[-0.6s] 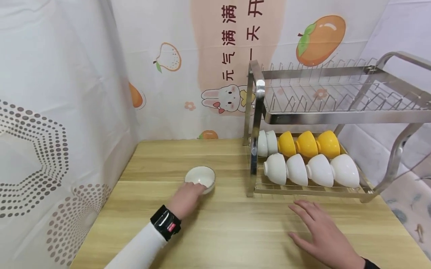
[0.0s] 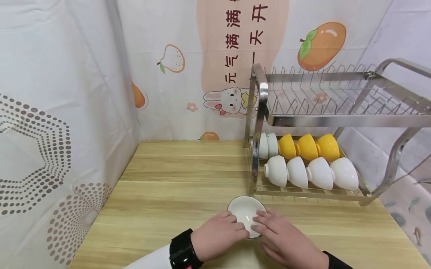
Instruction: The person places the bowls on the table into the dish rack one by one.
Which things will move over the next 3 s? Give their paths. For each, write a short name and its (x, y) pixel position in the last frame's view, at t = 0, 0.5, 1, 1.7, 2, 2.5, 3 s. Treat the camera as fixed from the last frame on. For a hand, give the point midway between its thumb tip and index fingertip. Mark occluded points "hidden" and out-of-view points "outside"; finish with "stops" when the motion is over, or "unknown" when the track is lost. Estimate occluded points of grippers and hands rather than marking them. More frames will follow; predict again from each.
white bowl with dark rim: (247, 216) (255, 218) (274, 196) (274, 171) (271, 170) (268, 170) (267, 169)
left hand: (246, 240) (255, 241) (261, 228) (259, 229) stops
right hand: (260, 238) (269, 245) (286, 207) (286, 176) (281, 172) (276, 172) (279, 167)

